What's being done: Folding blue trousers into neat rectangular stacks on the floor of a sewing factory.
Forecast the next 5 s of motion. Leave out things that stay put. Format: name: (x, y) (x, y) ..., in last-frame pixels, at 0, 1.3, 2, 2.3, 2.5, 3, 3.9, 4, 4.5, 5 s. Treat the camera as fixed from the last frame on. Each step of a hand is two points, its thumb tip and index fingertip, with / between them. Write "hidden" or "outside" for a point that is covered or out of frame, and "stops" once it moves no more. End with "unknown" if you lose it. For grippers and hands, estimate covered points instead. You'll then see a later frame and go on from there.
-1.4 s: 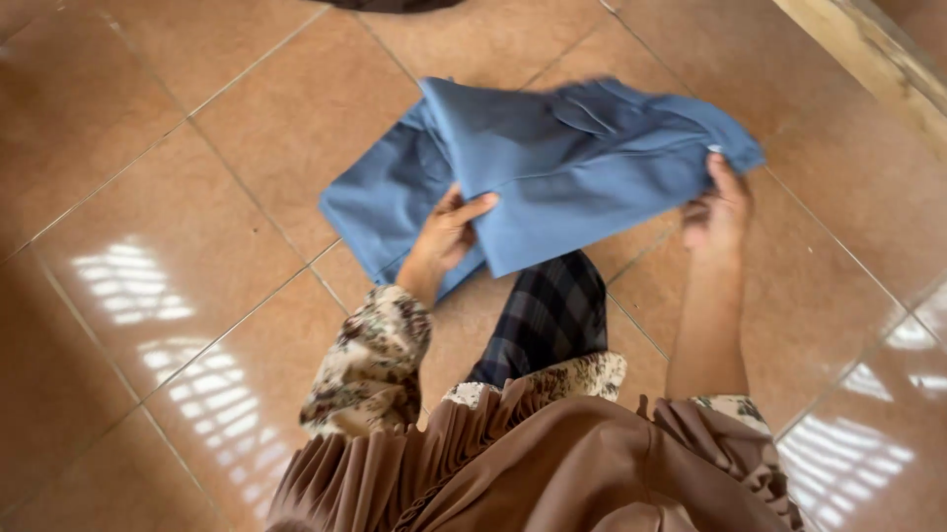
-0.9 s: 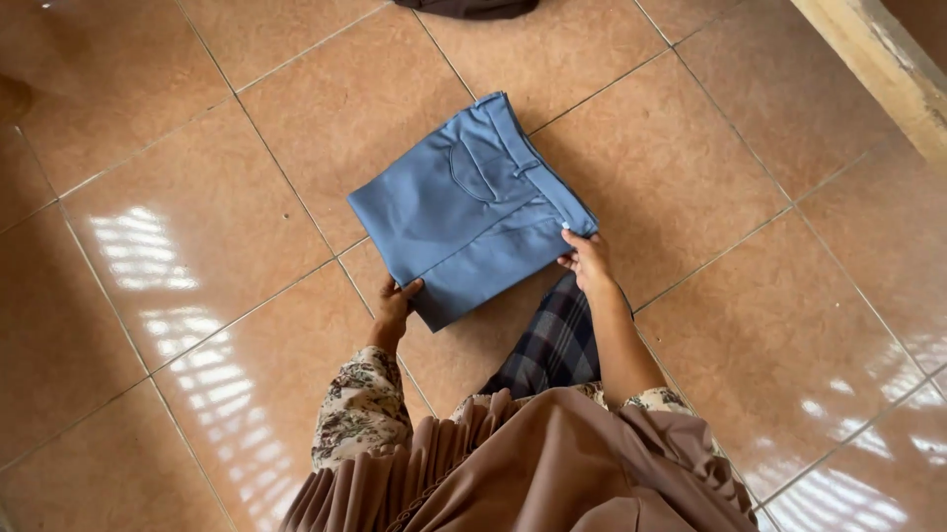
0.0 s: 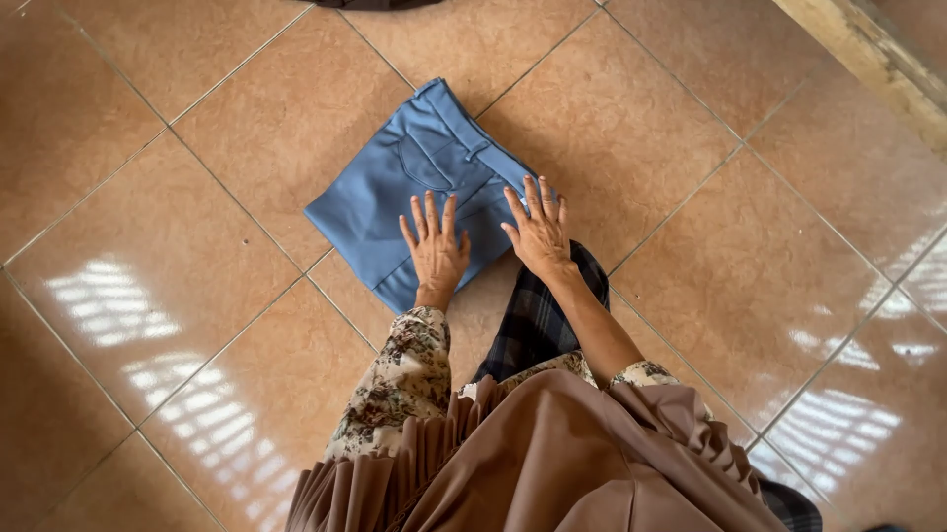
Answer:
left hand: (462, 236)/(449, 196) (736, 351)/(763, 330) outside outside outside outside outside outside outside outside
right hand: (505, 223)/(509, 189) (777, 384)/(815, 381) outside outside outside outside outside outside outside outside

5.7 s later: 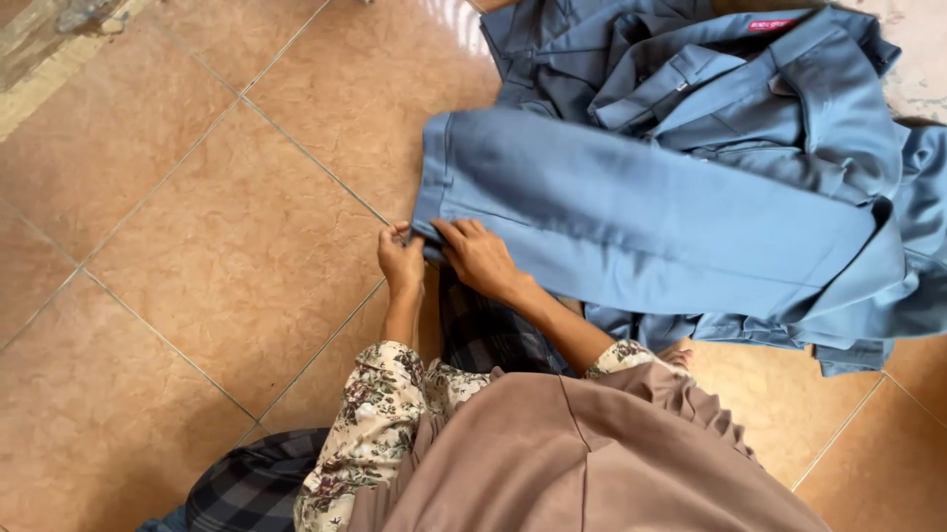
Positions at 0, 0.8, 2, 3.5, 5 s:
blue trousers with pointed pocket flap: (644, 214) (517, 214) (308, 312) (243, 366) (280, 324)
left hand: (422, 227)/(405, 224) (314, 204)/(296, 204) (130, 505)/outside (235, 422)/(191, 439) (436, 247)/(428, 234)
right hand: (446, 248)/(436, 225) (456, 243)/(447, 221) (359, 349)/(331, 333) (406, 260)/(409, 230) (400, 168)/(393, 135)

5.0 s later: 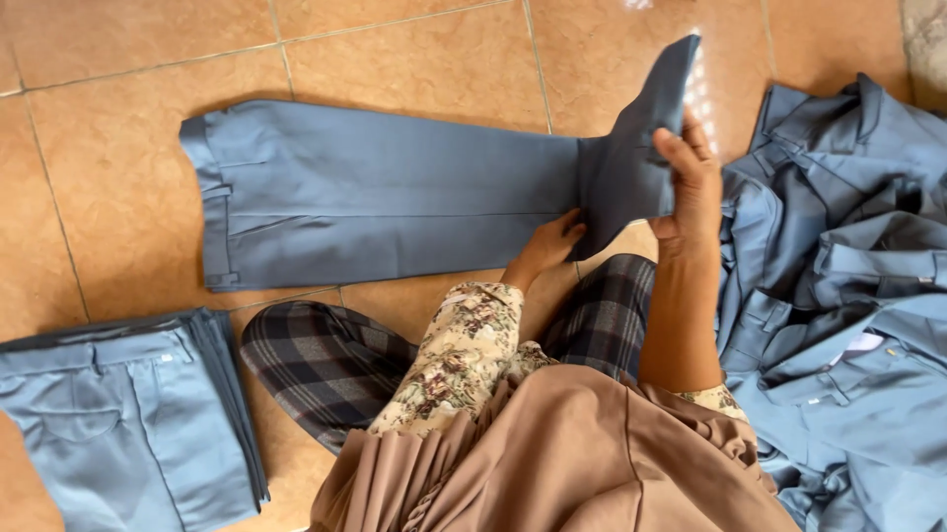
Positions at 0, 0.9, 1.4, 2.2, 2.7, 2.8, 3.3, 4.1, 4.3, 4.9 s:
blue trousers with pointed pocket flap: (429, 195) (386, 212) (386, 218) (394, 214) (405, 219) (426, 219) (478, 234) (462, 241) (454, 234) (430, 250)
left hand: (579, 223)/(574, 208) (456, 234)/(446, 207) (423, 221)/(401, 197) (448, 249)/(429, 222) (458, 281)/(439, 261) (479, 279)/(461, 260) (436, 240)/(467, 241) (413, 294)/(375, 284) (426, 293)/(395, 294) (396, 293)/(393, 294)
right hand: (660, 137)/(673, 105) (494, 213)/(494, 191) (555, 203)/(579, 181) (583, 197)/(596, 179) (592, 228)/(594, 239) (608, 218)/(611, 230) (493, 258)/(495, 234) (504, 279)/(508, 242) (497, 265)/(502, 224) (502, 315)/(490, 262)

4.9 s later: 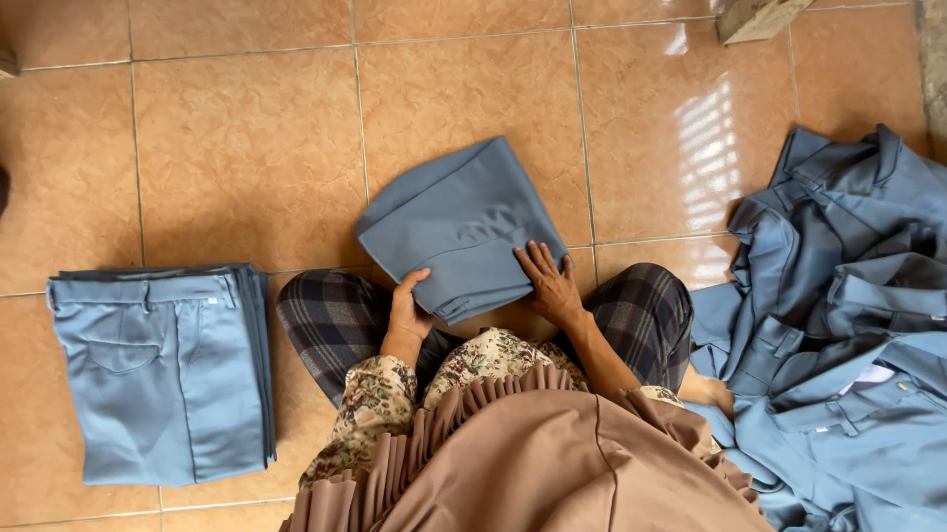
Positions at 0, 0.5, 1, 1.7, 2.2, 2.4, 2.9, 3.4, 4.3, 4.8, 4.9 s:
blue trousers with pointed pocket flap: (462, 229) (481, 199) (501, 184) (481, 228) (478, 199) (383, 184) (187, 385) (208, 389) stops
left hand: (427, 265)/(419, 268) (507, 197)/(471, 170) (496, 255)/(479, 268) (470, 295)/(451, 293) (415, 244)/(411, 235) (298, 262)/(297, 244) (201, 480)/(174, 480) (242, 474)/(222, 478) (228, 355)/(188, 353) (390, 244)/(372, 230) (412, 243)/(395, 227)
right hand: (521, 302)/(517, 250) (526, 267)/(519, 265) (531, 259)/(527, 259) (563, 215)/(567, 223) (548, 144)/(562, 158) (442, 117)/(439, 107) (223, 327)/(240, 289) (246, 356)/(252, 324) (239, 344)/(215, 315) (410, 243)/(417, 208) (433, 239)/(441, 205)

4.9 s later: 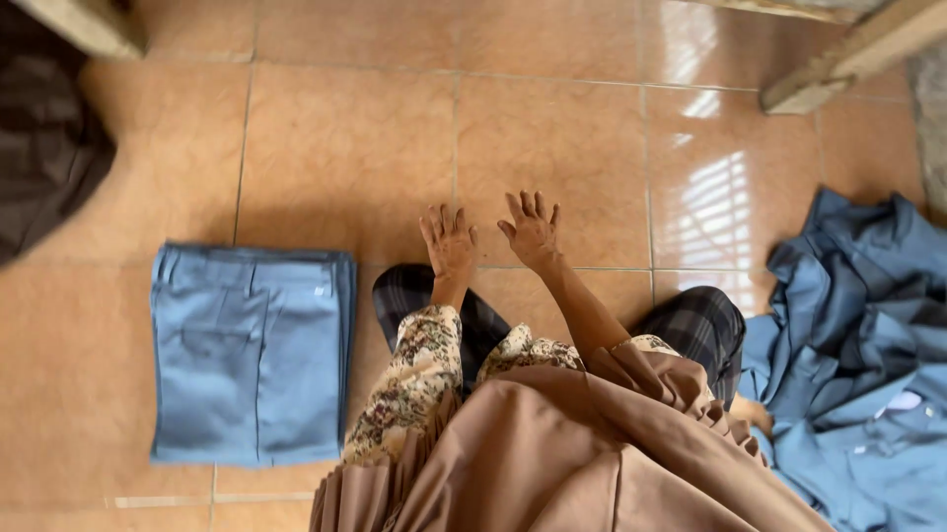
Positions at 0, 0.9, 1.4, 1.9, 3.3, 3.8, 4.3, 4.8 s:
blue trousers with white lining: (880, 458) (880, 458) (880, 458) (857, 479) (840, 457) (815, 436) (778, 360) (699, 257)
left hand: (475, 225)/(461, 209) (682, 284)/(685, 263) (765, 356)/(784, 340) (781, 360)/(832, 345) (811, 281)/(780, 258) (837, 264)/(851, 248) (695, 210)/(714, 203) (519, 178)/(531, 166)
right hand: (497, 223)/(508, 193) (720, 282)/(741, 273) (828, 397)/(903, 402) (828, 345)/(848, 337) (786, 299)/(805, 293) (771, 369)/(781, 373) (731, 310)/(729, 309) (631, 221)/(624, 213)

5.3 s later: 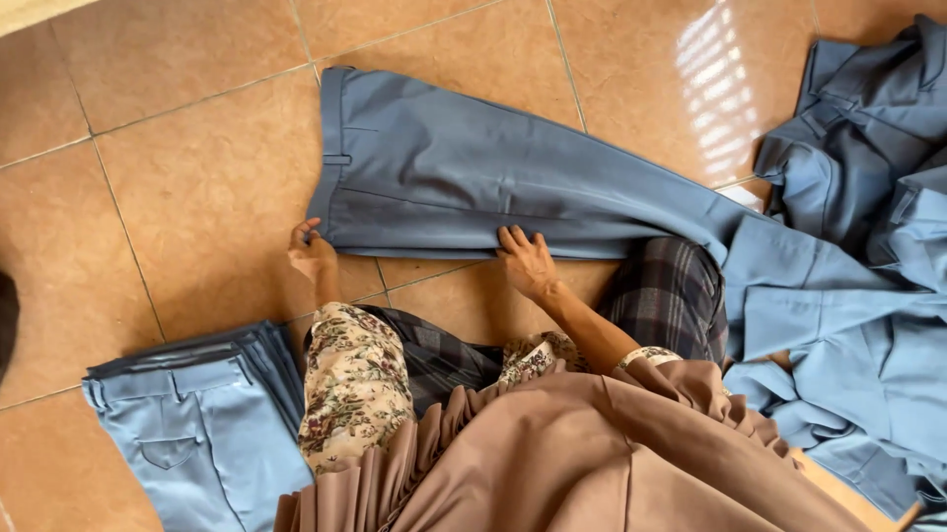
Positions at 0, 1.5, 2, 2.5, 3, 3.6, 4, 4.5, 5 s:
blue trousers with white lining: (533, 185) (398, 205) (371, 217) (376, 209) (383, 212) (375, 196) (364, 197) (358, 196) (368, 188)
left hand: (311, 230)/(317, 219) (275, 243)/(290, 257) (372, 287)/(343, 266) (434, 255)/(407, 233) (457, 250)/(432, 221) (408, 243)/(377, 216) (423, 236)/(401, 206) (443, 240)/(422, 207) (448, 248)/(445, 230)
right hand: (505, 255)/(501, 251) (508, 254)/(506, 255) (500, 238)/(493, 223) (551, 215)/(555, 165) (593, 227)/(627, 202) (596, 226)/(635, 198) (586, 175)/(615, 158) (581, 150)/(595, 142) (608, 163)/(626, 144)

